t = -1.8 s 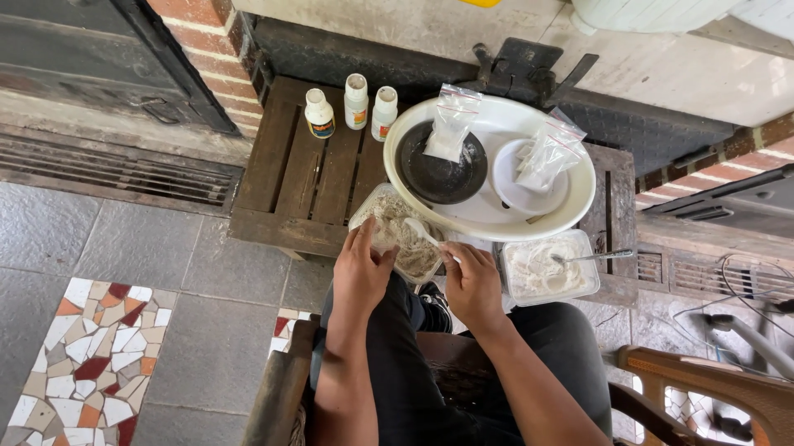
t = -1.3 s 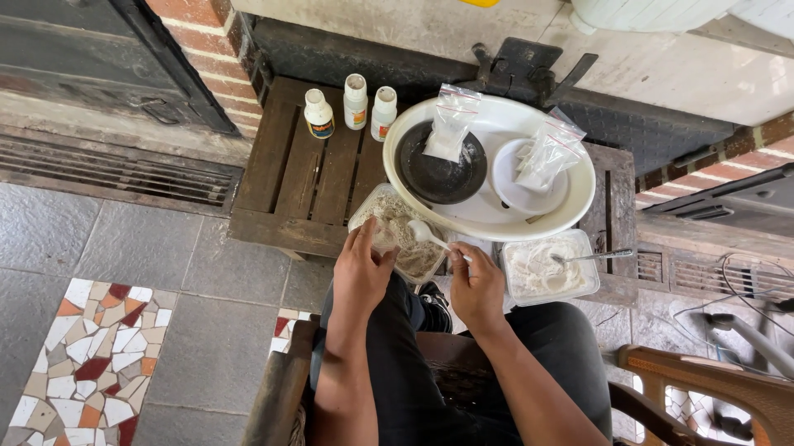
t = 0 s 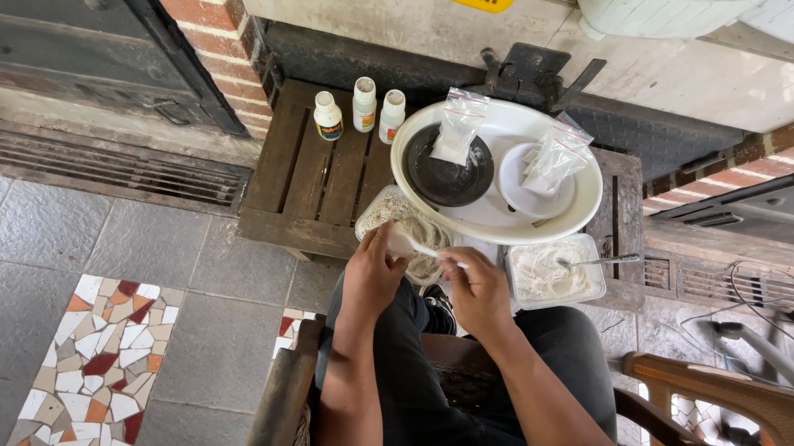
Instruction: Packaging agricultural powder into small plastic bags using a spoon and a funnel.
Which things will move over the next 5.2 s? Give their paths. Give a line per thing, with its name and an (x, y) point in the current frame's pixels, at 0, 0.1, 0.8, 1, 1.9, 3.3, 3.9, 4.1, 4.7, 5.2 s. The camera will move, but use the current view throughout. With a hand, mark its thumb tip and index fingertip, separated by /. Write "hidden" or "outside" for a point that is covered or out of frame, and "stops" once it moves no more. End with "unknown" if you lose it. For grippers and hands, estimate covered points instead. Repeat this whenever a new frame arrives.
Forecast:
white plastic spoon: (428, 251) (438, 241) (422, 241) (425, 239) (450, 248) (464, 249) (426, 257) (444, 247) hidden hidden
small clear plastic bag: (398, 240) (392, 239) (372, 234) (374, 233) (397, 242) (402, 243) (404, 244) (403, 243) (398, 242) (389, 234)
left hand: (403, 256)/(388, 219) (399, 254)/(382, 221) (383, 242)/(357, 216) (383, 243)/(359, 218) (401, 255)/(387, 222) (407, 260)/(392, 223) (410, 260)/(396, 223) (408, 258)/(392, 222) (405, 256)/(387, 221) (404, 255)/(363, 206)
right hand: (447, 260)/(437, 256) (470, 256)/(459, 251) (445, 250)/(438, 242) (445, 251)/(439, 242) (464, 262)/(462, 256) (497, 254)/(487, 250) (444, 263)/(433, 259) (472, 263)/(462, 258) (433, 265)/(433, 246) (408, 242)/(408, 240)

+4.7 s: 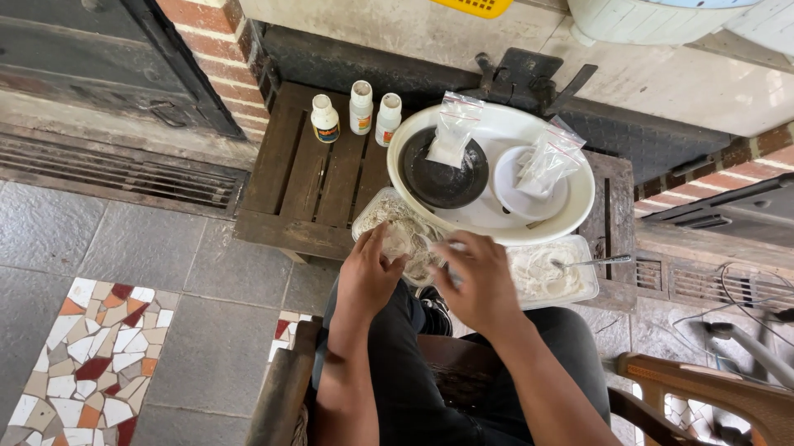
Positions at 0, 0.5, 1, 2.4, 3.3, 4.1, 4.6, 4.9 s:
small clear plastic bag: (395, 243) (386, 235) (441, 224) (523, 311) (540, 335) (549, 338) (546, 338) (535, 336)
left hand: (401, 256)/(383, 222) (400, 256)/(360, 207) (386, 239)/(393, 239) (507, 300)/(475, 325) (536, 326)/(535, 330) (555, 344)/(555, 344) (544, 346)/(549, 346) (528, 325)/(530, 330)
right hand: (429, 265)/(429, 246) (404, 242)/(404, 241) (455, 231)/(454, 235) (548, 316)/(546, 314) (554, 343)/(556, 343) (551, 345)/(552, 336) (540, 345)/(555, 350) (544, 342)/(567, 354)

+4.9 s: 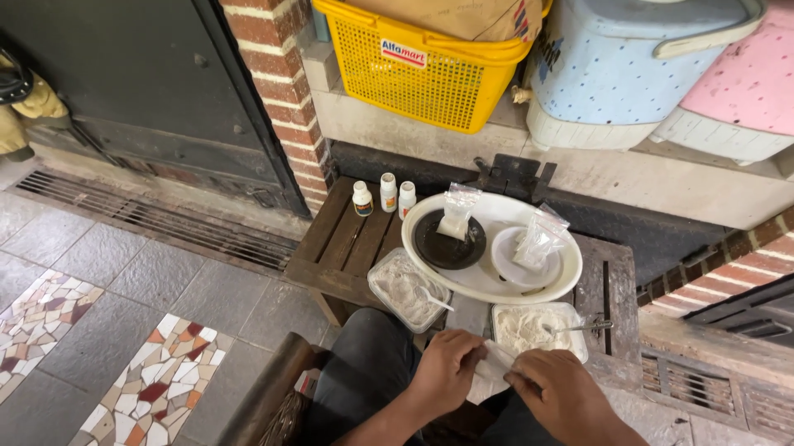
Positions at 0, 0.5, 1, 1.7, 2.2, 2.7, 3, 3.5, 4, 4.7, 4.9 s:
white plastic spoon: (435, 301) (435, 301) (435, 301) (435, 301) (435, 301) (435, 301) (436, 289) (436, 288) (425, 285) (413, 273) (409, 273)
small clear plastic bag: (494, 365) (495, 369) (500, 358) (525, 321) (407, 256) (381, 231) (389, 231) (385, 232) (386, 236) (372, 223) (378, 224)
left hand: (483, 349)/(487, 356) (525, 394)/(490, 331) (516, 379)/(498, 331) (533, 344)/(524, 303) (420, 271)/(406, 243) (389, 240)/(377, 230) (397, 240)/(384, 230) (391, 242)/(384, 227) (396, 243)/(378, 230) (380, 229)/(364, 219) (383, 233)/(371, 219)
right hand: (508, 377)/(528, 391) (501, 380)/(502, 385) (504, 375)/(515, 388) (538, 354)/(560, 320) (462, 310)/(468, 284) (439, 305)/(447, 286) (436, 289)/(439, 291) (436, 284)/(437, 283) (430, 281)/(431, 279) (408, 273)/(406, 268) (404, 271)/(403, 267)

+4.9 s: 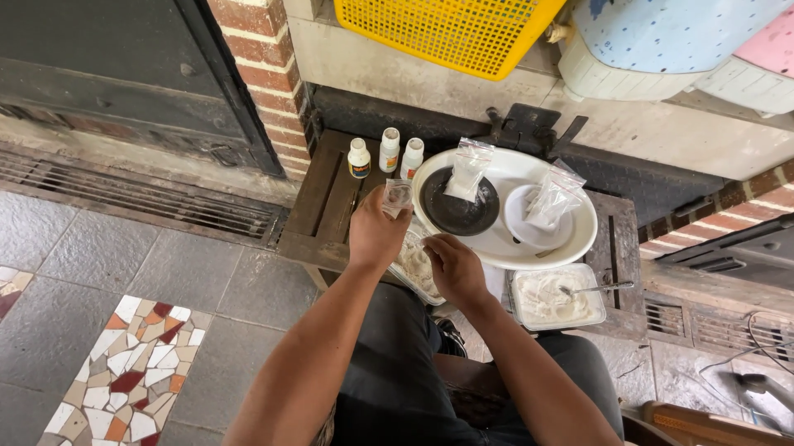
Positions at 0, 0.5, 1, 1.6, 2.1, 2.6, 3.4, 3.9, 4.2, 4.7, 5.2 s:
white plastic spoon: (421, 244) (413, 260) (426, 268) (447, 258) (446, 262) (449, 261) (456, 265) (455, 265) (452, 265) (481, 266) (478, 236)
small clear plastic bag: (396, 197) (399, 201) (404, 205) (410, 212) (412, 216) (415, 218) (417, 221) (418, 222) (418, 223) (419, 223) (431, 231)
left hand: (405, 208)/(385, 191) (412, 212)/(391, 194) (416, 219)/(395, 198) (419, 226)/(401, 202) (424, 231)/(402, 206) (423, 230)/(402, 207) (425, 233)/(406, 210) (425, 235)/(405, 209) (424, 236)/(404, 210) (424, 234)/(405, 209) (435, 250)/(422, 219)
right hand: (424, 247)/(422, 242) (415, 268)/(416, 271) (434, 280)/(434, 280) (462, 268)/(459, 262) (460, 268)/(461, 263) (462, 268)/(461, 264) (469, 273)/(467, 270) (468, 272)/(465, 267) (466, 268)/(462, 265) (508, 270)/(495, 269) (512, 239)/(501, 239)

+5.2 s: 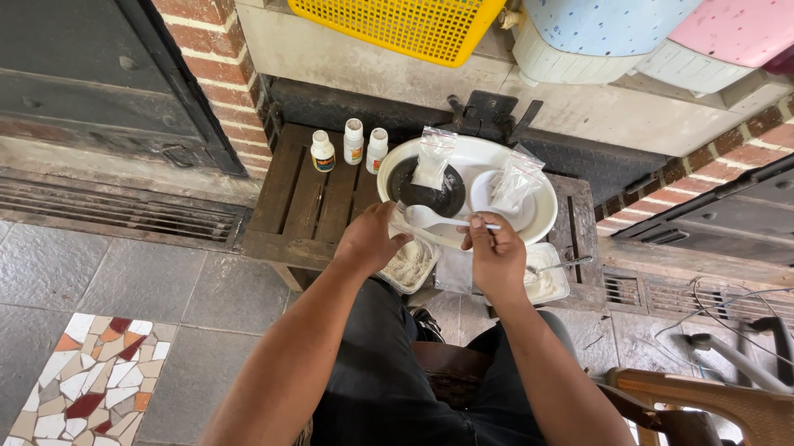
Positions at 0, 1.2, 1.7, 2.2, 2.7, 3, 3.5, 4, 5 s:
white plastic spoon: (447, 221) (402, 250) (417, 246) (418, 246) (459, 236) (443, 219) (449, 243) (419, 250) (401, 252)
small clear plastic bag: (401, 218) (387, 205) (388, 207) (388, 208) (391, 211) (397, 217) (392, 207) (388, 202) (387, 201)
left hand: (405, 236)/(390, 207) (395, 216)/(372, 194) (393, 218)/(372, 194) (393, 219)/(373, 195) (396, 226)/(377, 198) (402, 234)/(388, 203) (397, 224)/(379, 198) (393, 216)/(373, 190) (391, 213)/(370, 188)
right hand: (479, 220)/(468, 221) (416, 253)/(412, 249) (434, 252)/(431, 247) (439, 248)/(431, 250) (498, 240)/(487, 240) (473, 221)/(465, 218) (479, 252)/(467, 251) (427, 265)/(425, 259) (402, 261)/(399, 259)

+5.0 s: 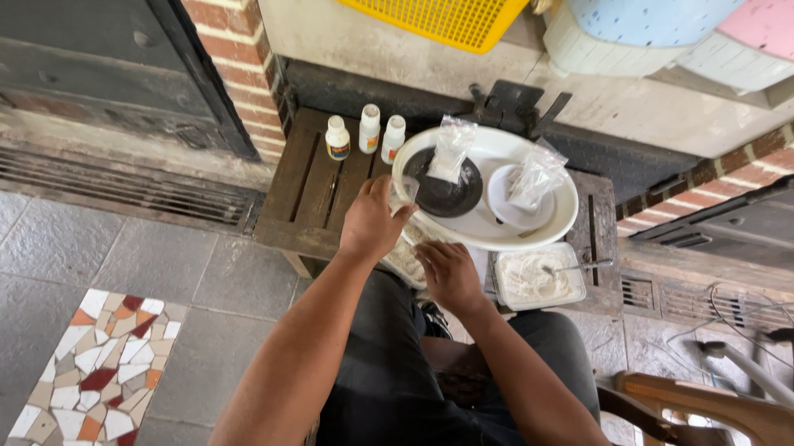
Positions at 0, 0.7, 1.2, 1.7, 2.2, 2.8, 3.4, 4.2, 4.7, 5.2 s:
white plastic spoon: (416, 245) (429, 246) (422, 252) (432, 246) (430, 243) (425, 245) (435, 243) (439, 247) (469, 226) (469, 241)
left hand: (408, 206)/(387, 178) (408, 210)/(384, 183) (406, 209)/(379, 185) (410, 214)/(388, 188) (409, 213)/(389, 187) (409, 214)/(389, 187) (411, 215)/(390, 188) (409, 213)/(391, 187) (414, 226)/(396, 196) (410, 218)/(394, 191)
right hand: (416, 254)/(413, 252) (435, 258)/(432, 253) (435, 264)/(430, 259) (445, 256)/(441, 251) (445, 252)/(442, 246) (437, 254)/(435, 249) (449, 254)/(446, 250) (457, 254)/(452, 250) (511, 239)/(501, 236) (496, 254)/(494, 251)

